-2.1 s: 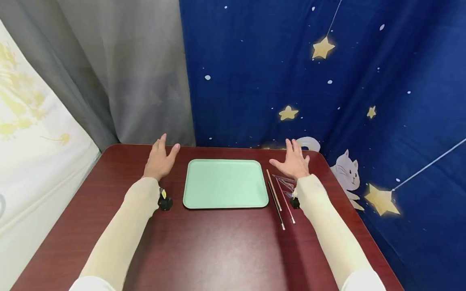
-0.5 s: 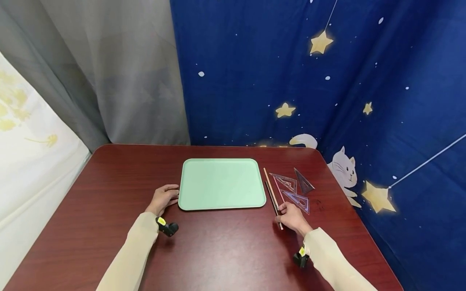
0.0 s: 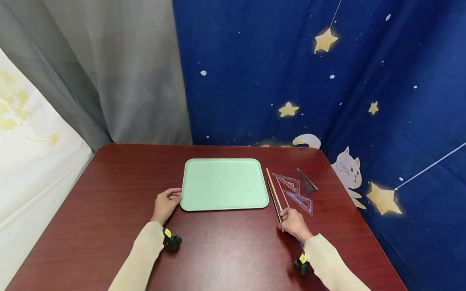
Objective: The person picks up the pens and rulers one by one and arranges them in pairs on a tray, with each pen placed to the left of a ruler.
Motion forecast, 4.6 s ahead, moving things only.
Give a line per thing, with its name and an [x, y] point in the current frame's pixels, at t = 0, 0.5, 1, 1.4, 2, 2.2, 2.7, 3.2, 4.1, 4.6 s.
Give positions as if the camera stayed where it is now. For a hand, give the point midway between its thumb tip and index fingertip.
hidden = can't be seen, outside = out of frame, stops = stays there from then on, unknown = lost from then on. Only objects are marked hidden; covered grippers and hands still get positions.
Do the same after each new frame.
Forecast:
black pencil: [275, 205] [274, 204] [275, 203] [272, 201] [261, 196] [257, 195] [243, 191] [233, 188] [213, 185] [201, 185]
right hand: [277, 224] [276, 223] [277, 221] [272, 216] [260, 210] [255, 209] [241, 205] [231, 203] [209, 199] [197, 198]

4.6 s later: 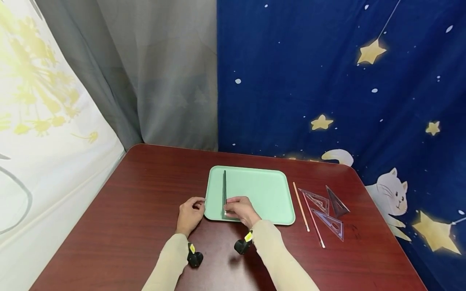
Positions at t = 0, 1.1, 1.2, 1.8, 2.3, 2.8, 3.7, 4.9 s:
black pencil: [225, 192] [214, 193] stops
right hand: [220, 206] [208, 207] [208, 208] [208, 208] [210, 209] [211, 209] [223, 206] [247, 210]

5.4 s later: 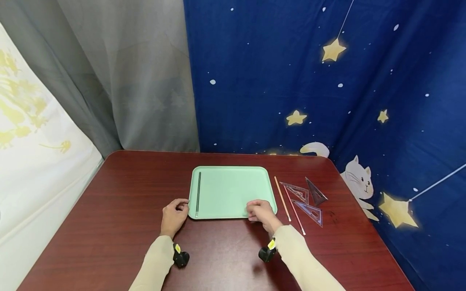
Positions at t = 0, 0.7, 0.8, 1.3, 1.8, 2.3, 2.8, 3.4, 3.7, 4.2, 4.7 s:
right hand: [243, 209] [262, 213] [264, 213] [273, 214] [283, 214] [293, 214] [301, 213] [307, 212] [307, 212] [306, 214] [306, 219]

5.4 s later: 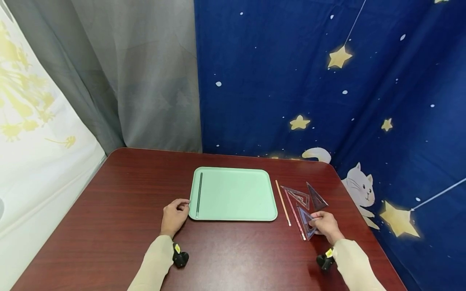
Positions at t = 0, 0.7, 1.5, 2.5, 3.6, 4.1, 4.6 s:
clear blue triangle ruler: [307, 222] [307, 219] [295, 215] [279, 211] [259, 206] [252, 202] [244, 201]
right hand: [307, 222] [309, 217] [299, 215] [282, 213] [264, 208] [257, 205] [249, 203]

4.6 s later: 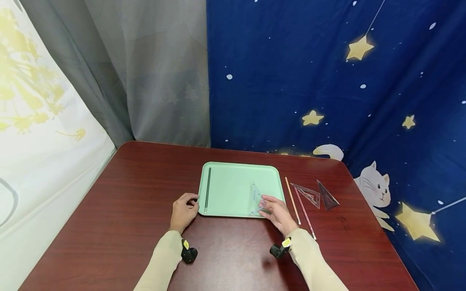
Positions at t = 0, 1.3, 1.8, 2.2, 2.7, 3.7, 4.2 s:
clear blue triangle ruler: [256, 200] [238, 198] [232, 196] [226, 195] [220, 195] stops
right hand: [258, 201] [241, 197] [233, 195] [228, 194] [221, 194] [219, 196] [220, 198]

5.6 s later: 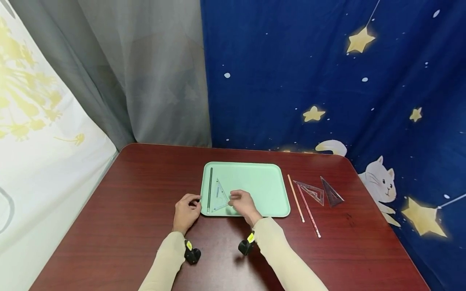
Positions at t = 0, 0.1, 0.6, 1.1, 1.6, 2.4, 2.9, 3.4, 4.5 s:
right hand: [225, 198] [227, 198] [232, 199] [237, 201] [244, 203] [259, 206] [270, 208] [279, 210] [295, 217]

